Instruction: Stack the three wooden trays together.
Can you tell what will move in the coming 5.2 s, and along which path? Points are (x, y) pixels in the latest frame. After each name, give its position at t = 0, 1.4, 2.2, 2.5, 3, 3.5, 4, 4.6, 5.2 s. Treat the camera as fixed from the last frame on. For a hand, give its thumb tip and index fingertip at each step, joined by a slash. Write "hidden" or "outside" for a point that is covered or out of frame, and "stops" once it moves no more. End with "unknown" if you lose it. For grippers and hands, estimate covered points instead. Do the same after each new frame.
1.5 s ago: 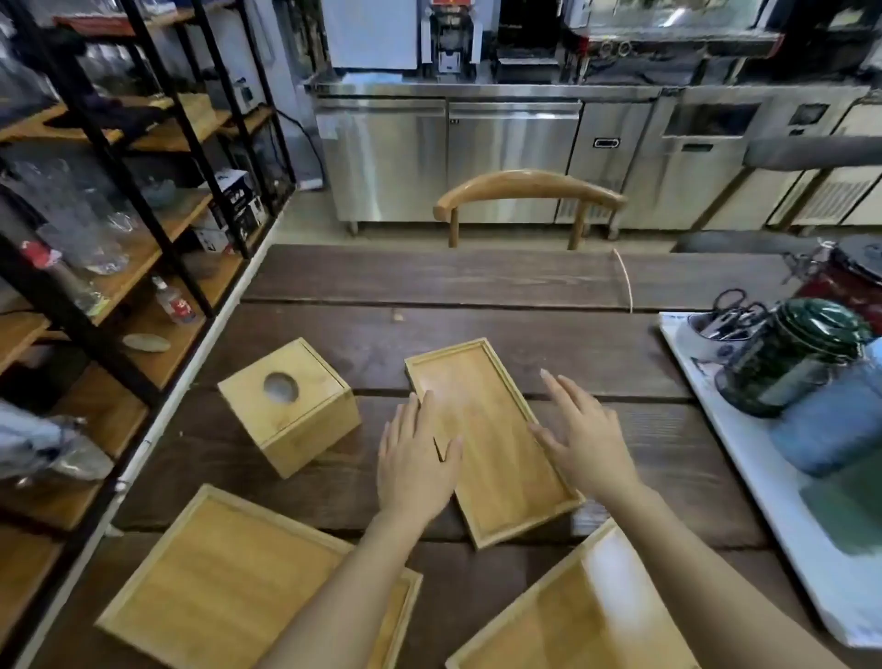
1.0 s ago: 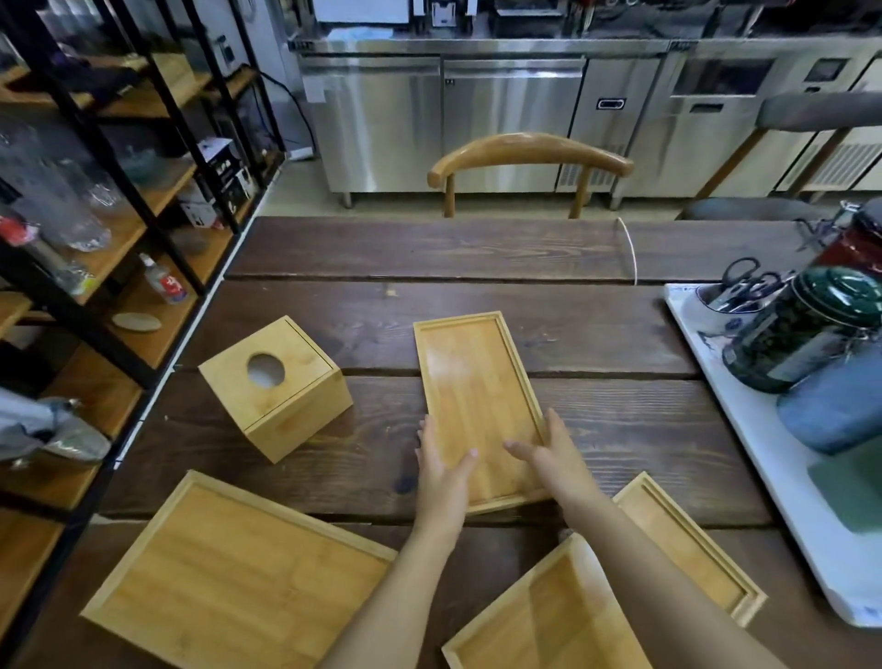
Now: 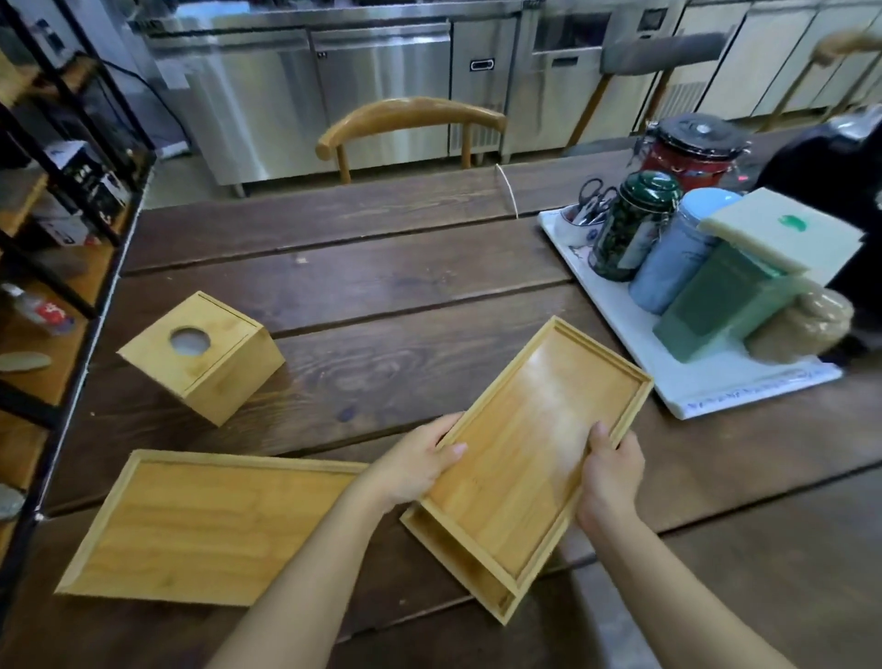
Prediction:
wooden tray: (535, 444) (520, 459) (234, 483) (243, 508) (224, 515) (226, 519) (234, 526) (232, 534) (253, 534)
wooden tray: (507, 494) (502, 482) (260, 491) (267, 512) (248, 518) (256, 520) (264, 528) (276, 539) (289, 543)
wooden tray: (214, 527) (214, 527) (214, 527) (214, 527) (214, 527) (214, 527) (214, 527) (249, 563) hidden
left hand: (471, 439)/(484, 413) (494, 444)/(484, 440) (232, 501)/(221, 507) (237, 525)/(235, 529) (202, 545)/(218, 603) (79, 544)/(78, 577) (218, 533)/(225, 546) (214, 555)/(219, 552) (211, 536)/(188, 535)
right hand: (603, 422)/(599, 411) (570, 442)/(590, 407) (349, 442)/(363, 438) (348, 448)/(365, 427) (327, 469)/(350, 431) (316, 458)/(330, 434) (254, 508)/(293, 466) (240, 516)/(281, 475) (272, 525)/(299, 467)

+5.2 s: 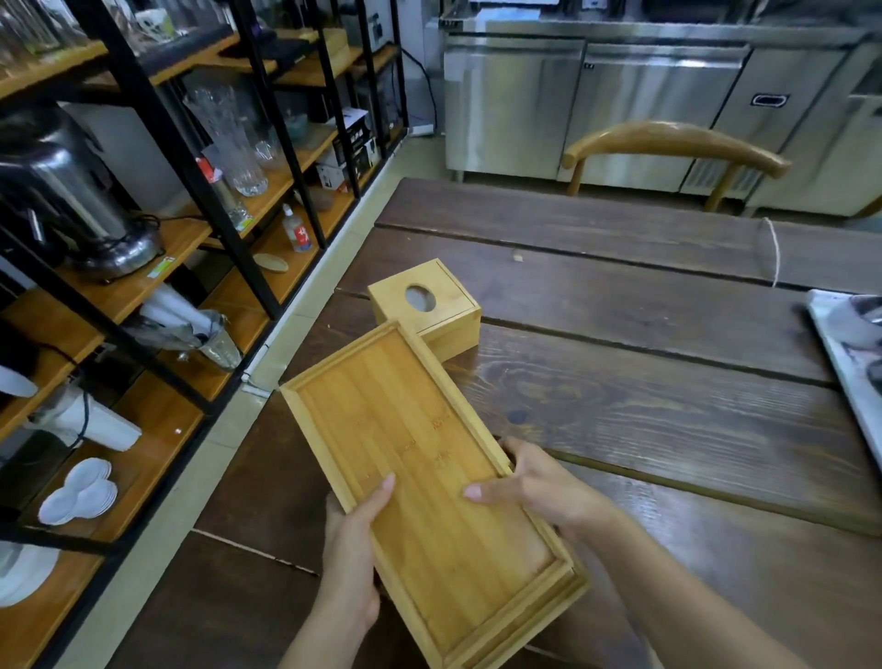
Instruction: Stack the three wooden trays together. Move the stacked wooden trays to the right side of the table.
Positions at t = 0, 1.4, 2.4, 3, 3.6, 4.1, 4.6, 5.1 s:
wooden tray: (425, 486) (828, 418) (813, 388) (834, 409) (847, 411) (842, 413) (848, 411) (839, 413)
wooden tray: (438, 508) (818, 451) (803, 421) (815, 424) (821, 425) hidden hidden hidden
wooden tray: hidden (846, 456) (825, 425) (833, 428) (847, 428) hidden hidden hidden
left hand: (397, 470)/(371, 457) (771, 432)/(739, 383) (757, 400)/(724, 353) (767, 409)/(727, 367) (785, 522)/(768, 480) (791, 522)/(785, 487) (817, 529)/(790, 473) (766, 350)/(721, 342)
right hand: (456, 492)/(470, 447) (855, 438)/(858, 407) (850, 412)/(846, 384) outside (875, 543)/outside (872, 541)/outside (876, 544)/outside outside/(866, 378)

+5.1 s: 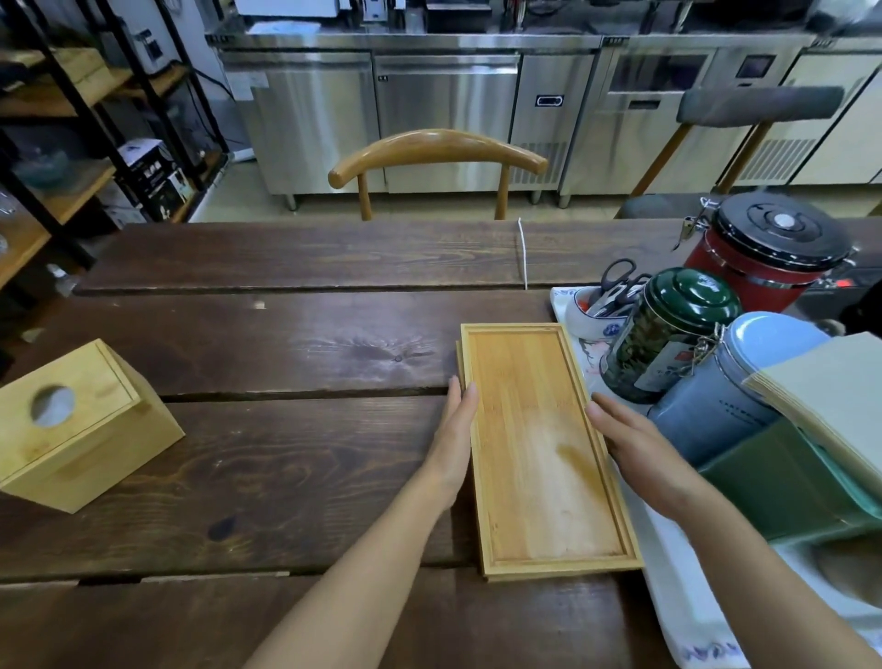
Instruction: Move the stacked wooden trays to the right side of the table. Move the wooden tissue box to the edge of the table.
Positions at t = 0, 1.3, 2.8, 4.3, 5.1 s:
wooden tray: (542, 441) (540, 438) (439, 431) hidden hidden
wooden tissue box: (77, 423) (77, 423) (103, 417) outside outside
left hand: (476, 381)/(456, 371) (491, 366)/(470, 349) (5, 464)/outside outside outside
right hand: (583, 398)/(585, 382) (561, 360)/(550, 355) (115, 419)/(177, 376) outside outside

